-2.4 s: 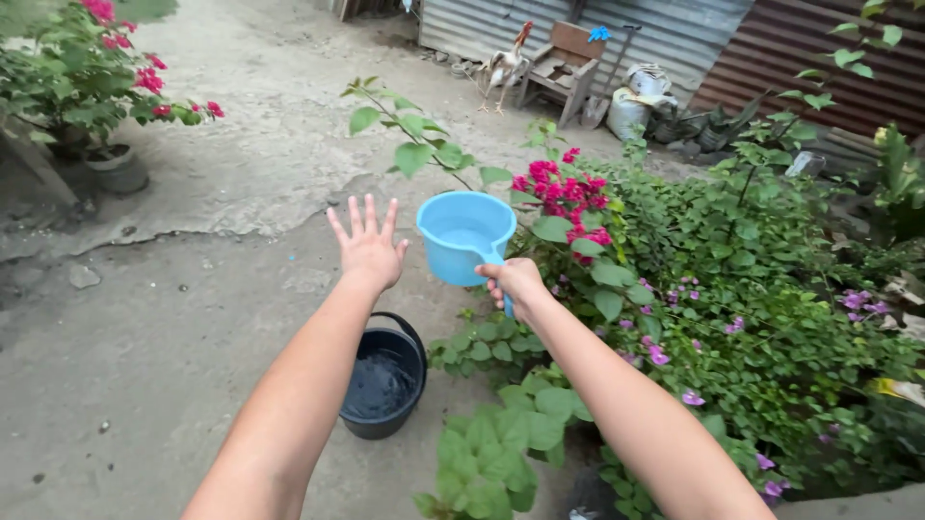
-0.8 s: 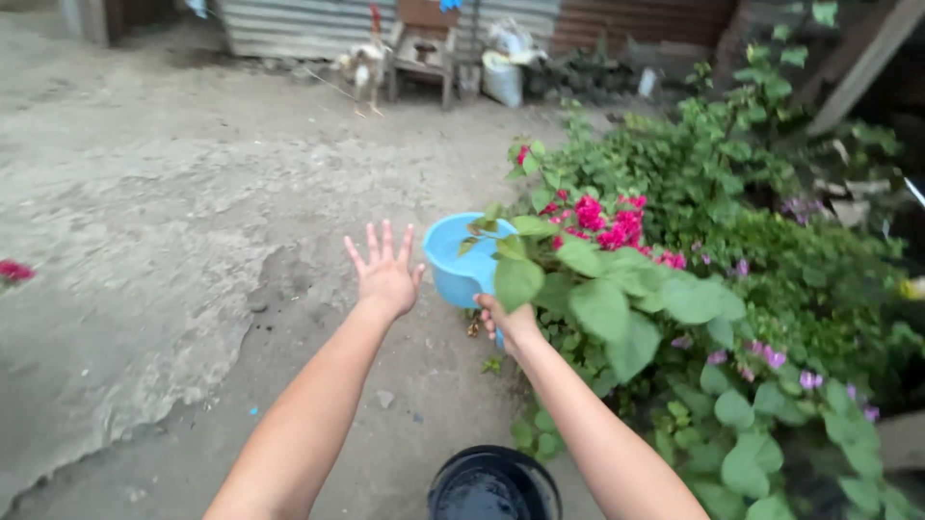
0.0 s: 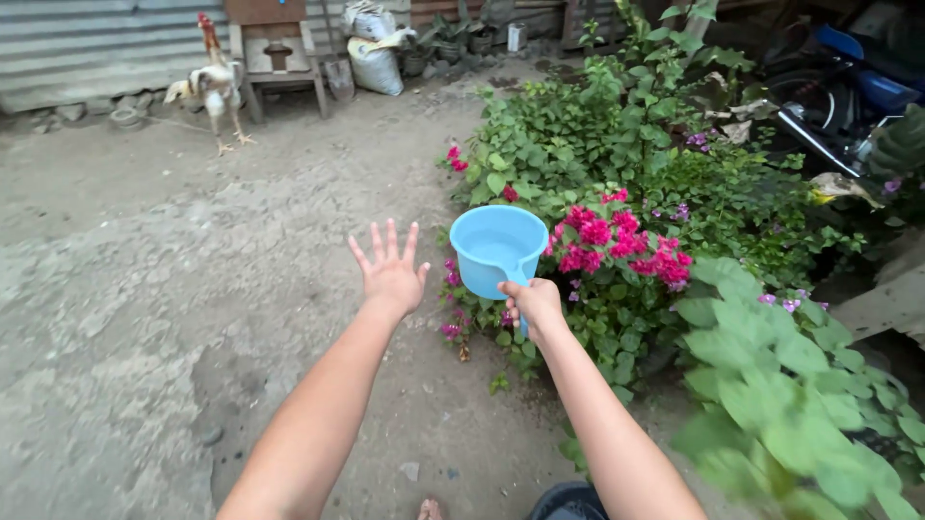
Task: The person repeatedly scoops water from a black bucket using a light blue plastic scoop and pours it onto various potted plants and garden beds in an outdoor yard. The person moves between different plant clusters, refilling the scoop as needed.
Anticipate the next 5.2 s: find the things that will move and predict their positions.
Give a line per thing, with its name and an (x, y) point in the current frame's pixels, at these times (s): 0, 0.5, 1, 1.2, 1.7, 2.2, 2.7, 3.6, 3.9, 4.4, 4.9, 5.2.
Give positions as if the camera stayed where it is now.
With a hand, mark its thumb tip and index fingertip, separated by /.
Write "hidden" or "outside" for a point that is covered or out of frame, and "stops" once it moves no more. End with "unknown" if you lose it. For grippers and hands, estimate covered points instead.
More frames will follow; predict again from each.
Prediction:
light blue plastic scoop: (499, 253) (498, 193) (502, 150) (511, 142) (549, 141) (573, 126) (580, 117) (578, 95) (578, 92) (574, 90) stops
left hand: (427, 265)/(415, 227) (448, 191)/(442, 159) (468, 150)/(469, 124) (478, 146)/(481, 122) (495, 129)/(499, 110) (522, 116)/(524, 99) (539, 107)/(543, 92) (544, 96)/(548, 84) unknown
right hand: (502, 285)/(509, 292) (496, 222)/(503, 231) (495, 175)/(500, 184) (501, 166)/(506, 174) (539, 161)/(541, 168) (560, 145)/(567, 153) (567, 132)/(580, 142) (565, 108)/(578, 117) (566, 105)/(578, 115) stops

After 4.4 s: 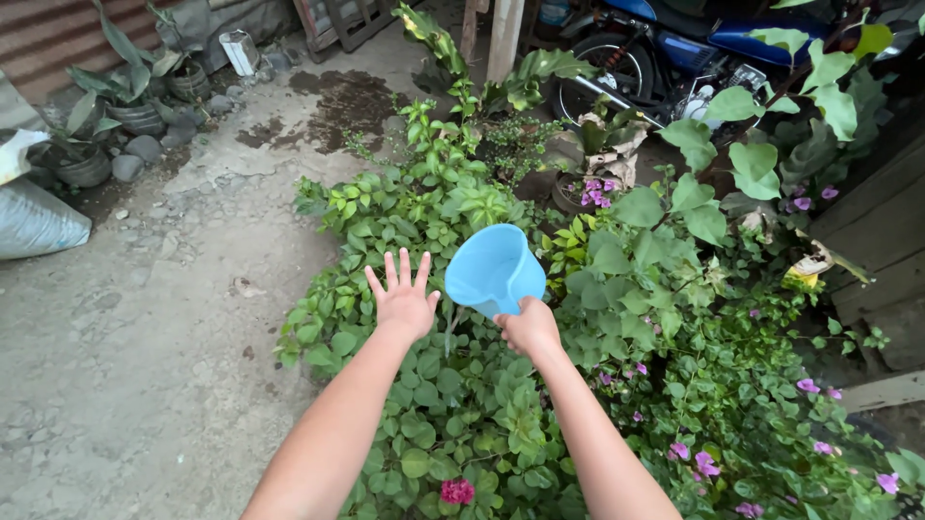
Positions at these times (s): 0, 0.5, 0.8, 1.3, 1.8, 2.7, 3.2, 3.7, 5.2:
light blue plastic scoop: (496, 272) (493, 263) (490, 260) (486, 266) (499, 276) (497, 284) (552, 294) (607, 322) (677, 459)
right hand: (500, 319)/(519, 311) (497, 311)/(515, 303) (494, 308)/(512, 300) (490, 315)/(506, 309) (502, 326)/(514, 322) (502, 336)/(517, 325) (554, 348)/(571, 336) (603, 380)/(620, 370) outside

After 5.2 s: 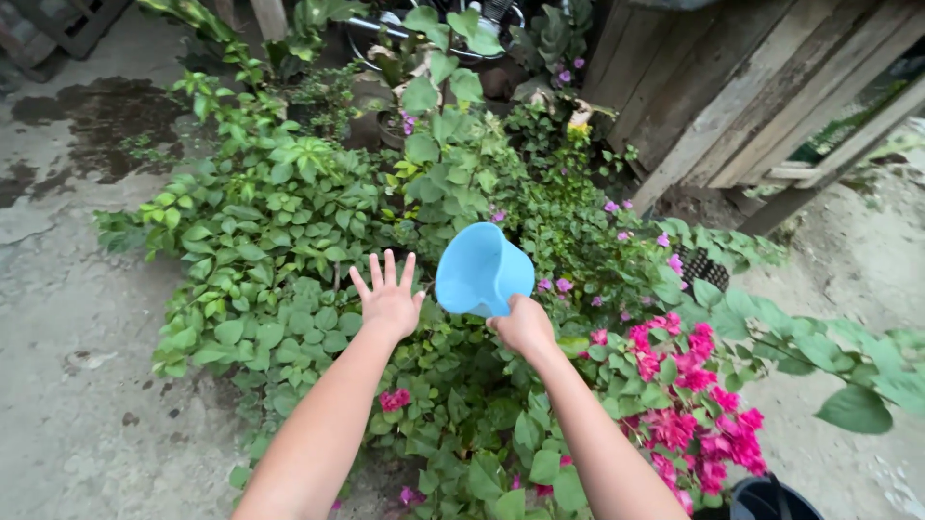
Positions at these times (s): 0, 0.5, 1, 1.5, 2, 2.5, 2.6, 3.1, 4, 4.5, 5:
light blue plastic scoop: (484, 272) (503, 251) (504, 231) (513, 242) (524, 280) (522, 301) (506, 304) (444, 288) (381, 228) (379, 211) (409, 195)
left hand: (421, 293)/(411, 257) (445, 267)/(440, 234) (449, 247)/(447, 213) (465, 257)/(466, 224) (484, 284)/(488, 249) (468, 303)/(474, 267) (447, 308)/(455, 273) (368, 307)/(372, 270) (320, 246)/(329, 216) (329, 230)/(339, 201) (357, 216)/(364, 188)
right hand: (488, 324)/(505, 315) (499, 299)/(514, 301) (496, 278)/(510, 281) (501, 291)/(521, 291) (506, 332)/(526, 332) (503, 358)/(527, 357) (488, 364)/(513, 362) (430, 346)/(456, 341) (361, 278)/(386, 279) (356, 258)/(382, 260) (387, 243)/(410, 244)

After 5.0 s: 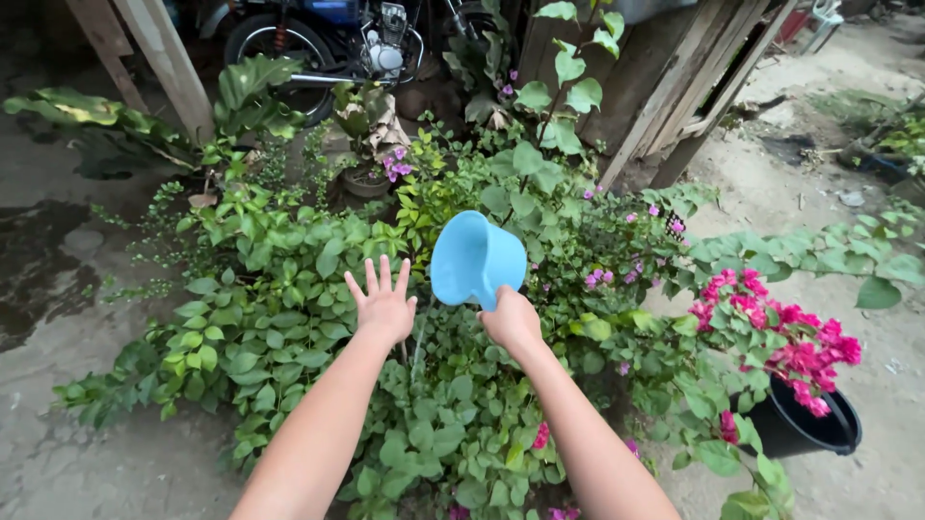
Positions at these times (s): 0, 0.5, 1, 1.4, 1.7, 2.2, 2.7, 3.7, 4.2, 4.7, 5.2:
light blue plastic scoop: (478, 260) (481, 240) (467, 231) (460, 235) (473, 250) (492, 257) (456, 249) (383, 246) (370, 242) (357, 248) (363, 252)
left hand: (414, 297)/(406, 263) (420, 277)/(413, 246) (408, 261)/(405, 232) (404, 266)/(404, 237) (411, 274)/(411, 245) (422, 285)/(424, 254) (395, 281)/(398, 252) (344, 282)/(343, 249) (334, 276)/(332, 244) (324, 278)/(321, 246) (324, 277)/(320, 244)
right hand: (478, 319)/(496, 310) (481, 295)/(500, 287) (461, 287)/(481, 281) (454, 289)/(474, 286) (462, 304)/(484, 300) (477, 312)/(500, 310) (443, 307)/(466, 303) (382, 305)/(404, 299) (370, 302)/(392, 293) (361, 308)/(383, 298) (369, 310)/(387, 302)

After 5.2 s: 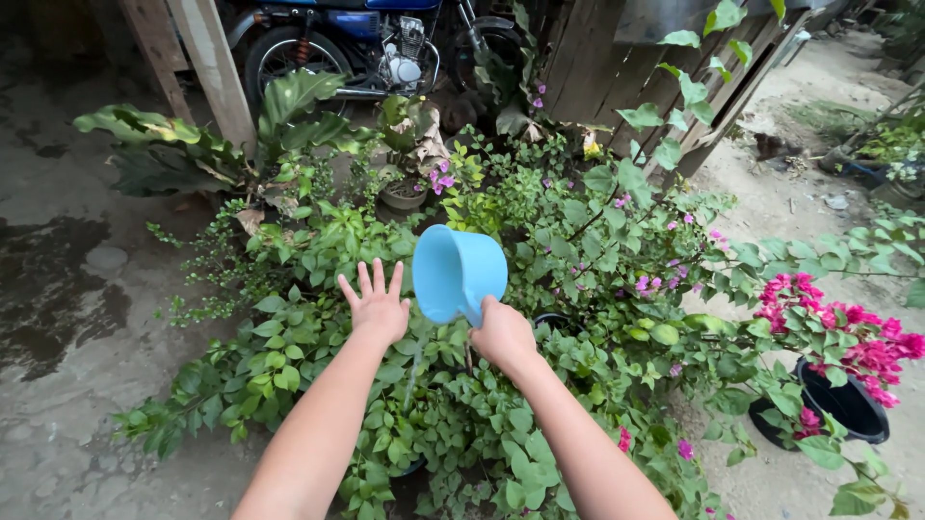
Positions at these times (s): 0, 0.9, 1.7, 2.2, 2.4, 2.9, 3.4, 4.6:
light blue plastic scoop: (460, 274) (411, 249) (405, 212) (440, 203) (451, 199) (472, 183) (477, 163) (645, 268)
left hand: (407, 299)/(399, 266) (367, 293)/(357, 261) (370, 273)/(362, 244) (403, 261)/(397, 233) (413, 262)/(407, 233) (428, 249)/(424, 219) (428, 241)/(424, 212) (562, 297)/(567, 267)
right hand: (470, 334)/(485, 323) (422, 307)/(439, 296) (417, 266)/(428, 258) (447, 255)/(458, 246) (457, 250)/(467, 241) (479, 237)/(486, 227) (483, 225)/(490, 212) (631, 323)/(643, 316)

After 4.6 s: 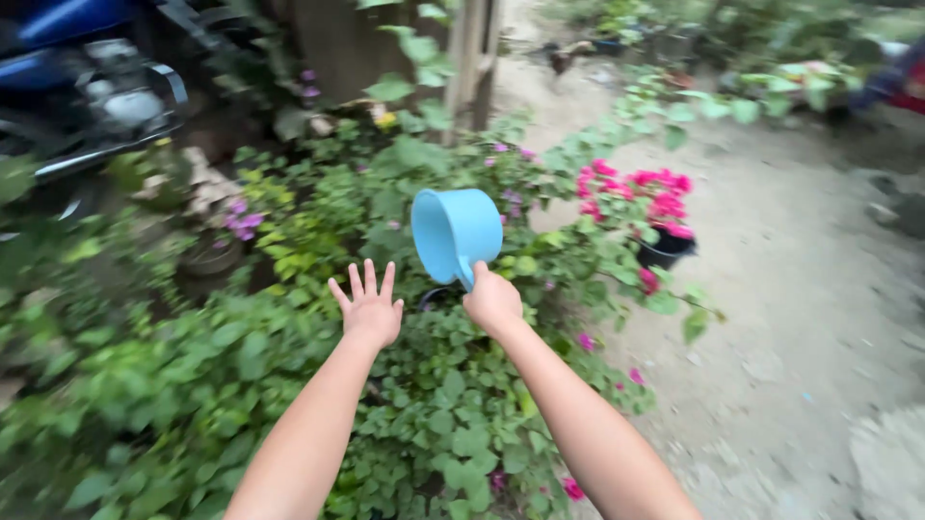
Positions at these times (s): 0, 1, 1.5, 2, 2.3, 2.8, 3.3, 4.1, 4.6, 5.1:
light blue plastic scoop: (455, 235) (711, 261) (743, 254) (749, 234) (741, 211) (743, 196) (715, 170) (676, 175) (645, 196) (615, 238)
left hand: (400, 301)/(390, 268) (640, 302)/(638, 269) (688, 295)/(687, 262) (694, 268)/(690, 240) (695, 246)/(688, 223) (697, 230)/(685, 210) (683, 199)/(669, 189) (667, 189)/(649, 179) (641, 210)/(624, 203) (626, 219)/(611, 211)
right hand: (469, 296)/(477, 282) (702, 319)/(717, 314) (732, 308)/(748, 302) (741, 278)/(756, 275) (742, 251)/(753, 246) (755, 227)/(758, 223) (731, 192)/(729, 190) (698, 184)/(689, 184) (666, 201)/(659, 207) (631, 243)/(628, 247)

